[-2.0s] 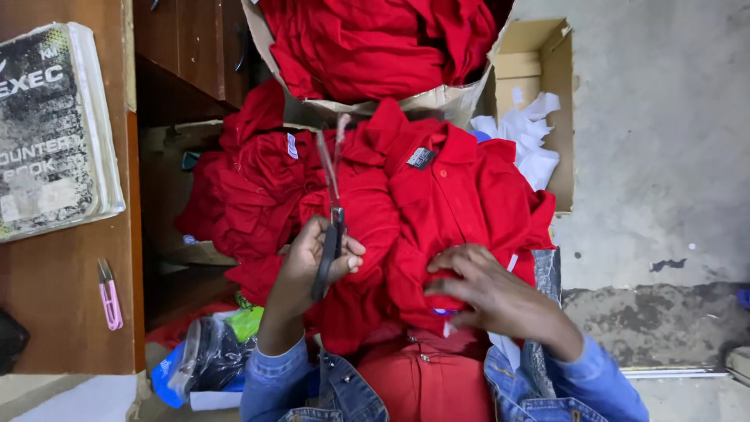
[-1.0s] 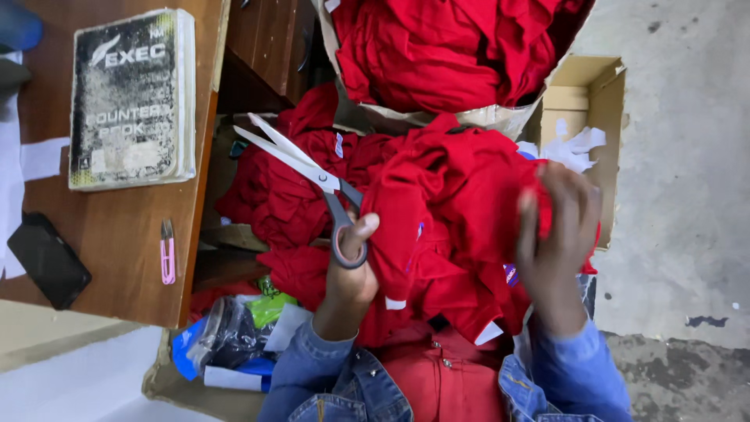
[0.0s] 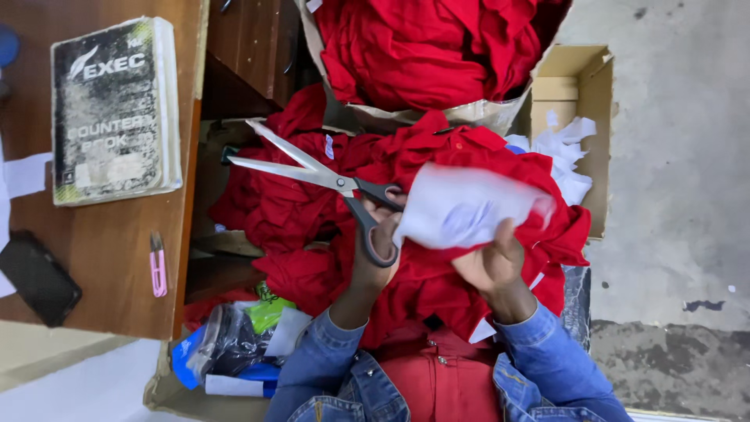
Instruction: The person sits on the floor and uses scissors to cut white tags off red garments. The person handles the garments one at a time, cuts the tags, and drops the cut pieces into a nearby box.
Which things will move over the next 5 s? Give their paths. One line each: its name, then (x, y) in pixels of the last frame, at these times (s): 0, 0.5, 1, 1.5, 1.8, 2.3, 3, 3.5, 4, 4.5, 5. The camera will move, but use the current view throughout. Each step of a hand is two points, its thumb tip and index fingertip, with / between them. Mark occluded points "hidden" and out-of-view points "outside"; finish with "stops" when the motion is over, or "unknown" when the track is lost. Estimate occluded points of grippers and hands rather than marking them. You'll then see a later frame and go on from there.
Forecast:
black-handled scissors: (340, 185) (338, 193) (308, 187) (346, 170) (368, 161) (375, 150) (419, 296) (429, 273) (433, 258) (444, 251) (445, 248)
red polo shirt: (445, 199) (428, 215) (434, 195) (429, 193) (447, 192) (439, 189) (437, 180) (434, 181) (424, 185) stops
white backing tag: (469, 209) (462, 185) (431, 229) (458, 208) (462, 193) (502, 190) (538, 160) (521, 171) (502, 182) (506, 197) (498, 210)
left hand: (391, 215)/(380, 193) (429, 248)/(411, 202) (385, 238)/(379, 200) (412, 229)/(401, 208) (431, 232)/(425, 220) (430, 190)/(413, 165) (396, 336)/(389, 321) (411, 321)/(401, 301) (411, 306)/(402, 286) (409, 300)/(409, 282) (430, 296)/(412, 256)
right hand: (509, 221)/(476, 183) (437, 244)/(438, 205) (435, 223)/(440, 221) (457, 318)/(499, 241) (451, 232)/(442, 218) (484, 206)/(480, 187) (535, 169)/(526, 157) (515, 182)/(512, 215) (490, 206)/(482, 227) (487, 221)/(503, 262) (477, 231)/(473, 255)

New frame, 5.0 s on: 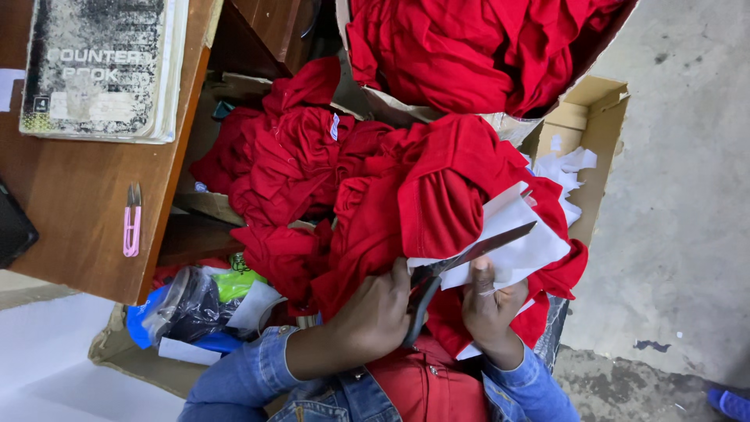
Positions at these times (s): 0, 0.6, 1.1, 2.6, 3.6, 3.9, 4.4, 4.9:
black-handled scissors: (445, 265) (440, 263) (401, 285) (407, 285) (408, 283) (414, 282) (419, 285) (399, 295)
white backing tag: (510, 240) (494, 253) (505, 274) (492, 268) (514, 267) (508, 271) (471, 301) (497, 301)
left hand: (421, 311)/(409, 267) (383, 300)/(384, 277) (345, 292)/(351, 281) (339, 297)/(353, 284) (351, 317)/(355, 297) (360, 319)/(365, 295) (360, 314)/(363, 288) (333, 311)/(346, 292)
right hand: (485, 258)/(474, 280) (493, 257)/(485, 246) (517, 287)/(505, 266) (577, 259)/(522, 220) (500, 274)/(495, 298) (494, 284)/(487, 272) (474, 290)/(457, 283) (467, 312)/(488, 273)

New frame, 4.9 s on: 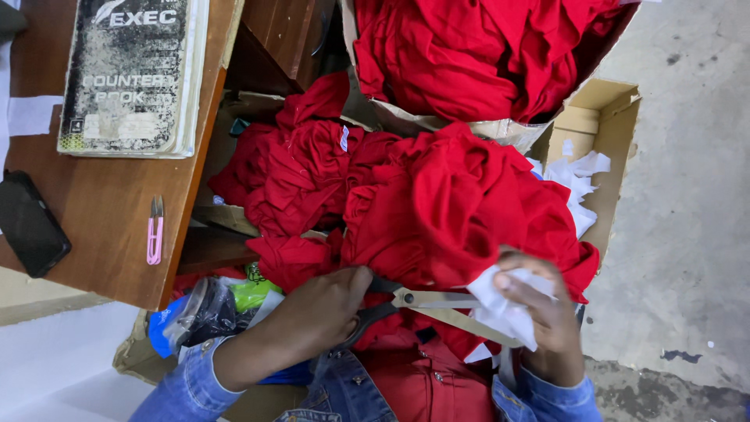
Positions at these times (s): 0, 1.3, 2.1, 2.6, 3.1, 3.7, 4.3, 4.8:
black-handled scissors: (410, 299) (402, 293) (417, 202) (457, 150) (241, 99) (335, 148) (371, 189) (485, 258)
red polo shirt: (455, 202) (442, 207) (452, 201) (463, 179) (283, 129) (293, 175) stops
red polo shirt: hidden hidden (455, 255) (455, 255) (455, 255) (455, 255) (455, 255) (475, 257)
white backing tag: (506, 302) (474, 306) (471, 304) (442, 327) (441, 322) (594, 226) hidden hidden
left hand: (346, 316)/(359, 297) (354, 337)/(350, 313) (420, 243)/(401, 205) (440, 171)/(428, 144) (231, 112)/(208, 117) (351, 177)/(329, 167) (386, 235)/(372, 214) (483, 316)/(473, 266)
right hand: (478, 315)/(496, 274) (459, 296)/(447, 282) (453, 289)/(461, 299) (429, 331)/(422, 329) (426, 326)/(420, 328) (613, 216)/(607, 205) (623, 205)/(618, 215) (560, 280)/(564, 307)

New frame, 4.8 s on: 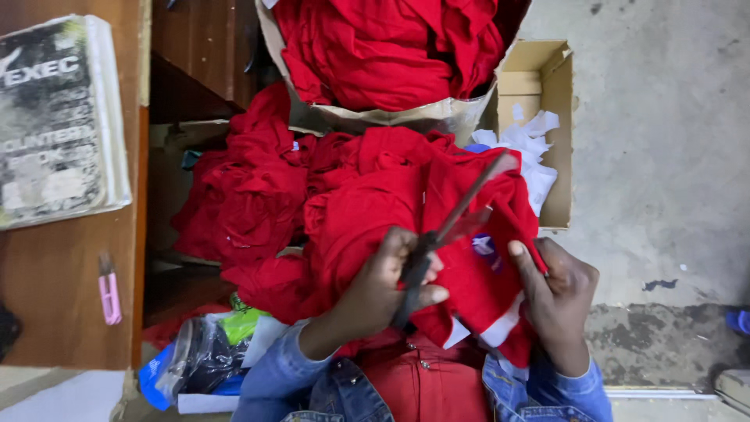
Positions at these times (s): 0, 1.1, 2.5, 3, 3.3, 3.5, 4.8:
black-handled scissors: (436, 240) (328, 192) (288, 219) (369, 191) (324, 188) (309, 180) (407, 316)
red polo shirt: (434, 240) (429, 227) (419, 239) (414, 241) (426, 241) (417, 239) (401, 234)
white backing tag: hidden (398, 259) (485, 204) (474, 201) (436, 209) (411, 204) (489, 171)
left hand: (444, 297)/(427, 250) (382, 249)/(359, 206) (381, 250)/(360, 254) (391, 225)/(399, 212) (369, 242)/(346, 205) (358, 234)/(333, 199) (394, 355)/(385, 336)
right hand: (512, 245)/(521, 271) (464, 258)/(456, 220) (486, 246)/(504, 236) (486, 220)/(484, 196) (408, 297)/(418, 255) (460, 249)/(473, 248) (509, 206)/(515, 186)

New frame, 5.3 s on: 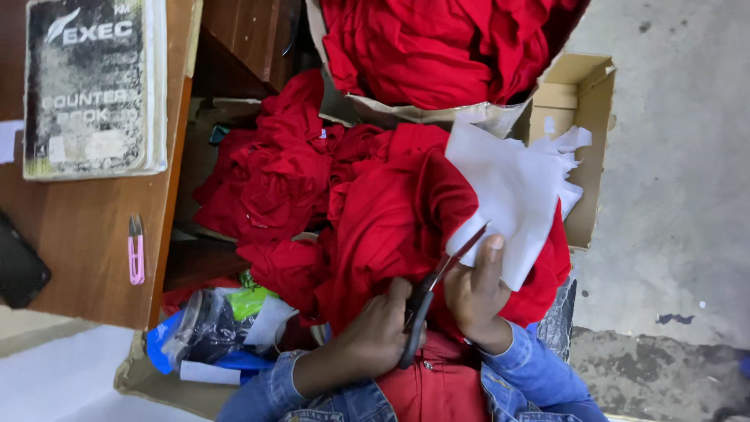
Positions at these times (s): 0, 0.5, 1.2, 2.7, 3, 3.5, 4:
black-handled scissors: (434, 281) (440, 275) (408, 272) (398, 282) (400, 278) (395, 191) (416, 156)
red polo shirt: (416, 229) (413, 224) (425, 217) (428, 214) (429, 213) (442, 237) (461, 225)
white backing tag: (506, 199) (514, 225) (507, 248) (467, 273) (458, 278) (595, 225) (573, 183)
small white backing piece: hidden hidden hidden hidden hidden (447, 209) (512, 196)
left hand: (424, 329)/(413, 307) (427, 317)/(411, 292) (363, 299)/(358, 282) (360, 323)/(356, 306) (370, 318)/(364, 300) (405, 236)/(387, 220) (442, 212)/(424, 188)
right hand: (475, 249)/(497, 245) (487, 261)/(442, 251) (479, 270)/(483, 248) (445, 279)/(441, 268) (437, 283)/(434, 273) (585, 214)/(600, 201) (549, 174)/(563, 199)

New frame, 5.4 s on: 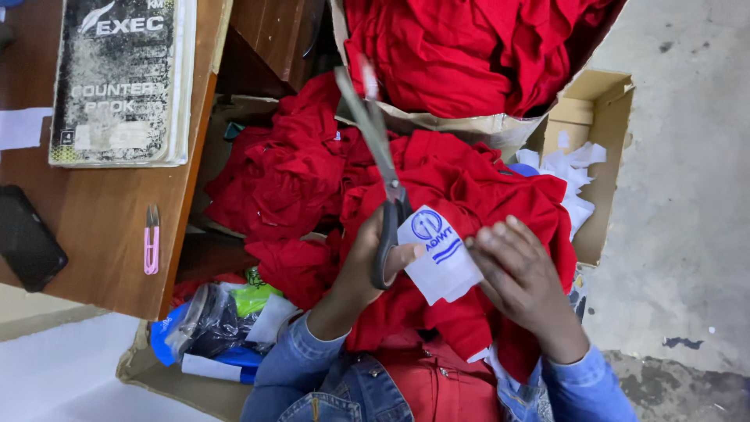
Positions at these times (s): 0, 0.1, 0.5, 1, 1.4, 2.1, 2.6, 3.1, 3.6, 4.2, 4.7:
black-handled scissors: (393, 188) (408, 188) (402, 197) (383, 193) (389, 177) (422, 279) (423, 283) (436, 254) (444, 248) (390, 266) (396, 281)
red polo shirt: (457, 234) (457, 235) (452, 238) (454, 236) (449, 239) (443, 238) (443, 238) (441, 234) (444, 230) (438, 226) (433, 225)
small white backing piece: (439, 256) (438, 261) (493, 227) (477, 213) (485, 183) (487, 161) (488, 159) (473, 184) (476, 208) (439, 238) (461, 242)
left hand: (423, 254)/(414, 223) (426, 259)/(415, 226) (437, 259)/(417, 223) (434, 239)/(408, 212) (427, 224)/(400, 199) (410, 325)/(398, 309) (406, 326)/(395, 311) (426, 307)/(407, 288) (427, 296)/(412, 276) (338, 289)/(340, 280) (359, 315)/(358, 299)
right hand: (473, 268)/(462, 249) (466, 279)/(453, 266) (514, 238)/(511, 266) (488, 231)/(482, 239) (510, 205)/(495, 194) (509, 193)/(515, 183) (508, 191)/(505, 185) (483, 219)/(488, 198) (480, 242)/(486, 217) (452, 228)/(456, 234) (494, 220)/(483, 230)

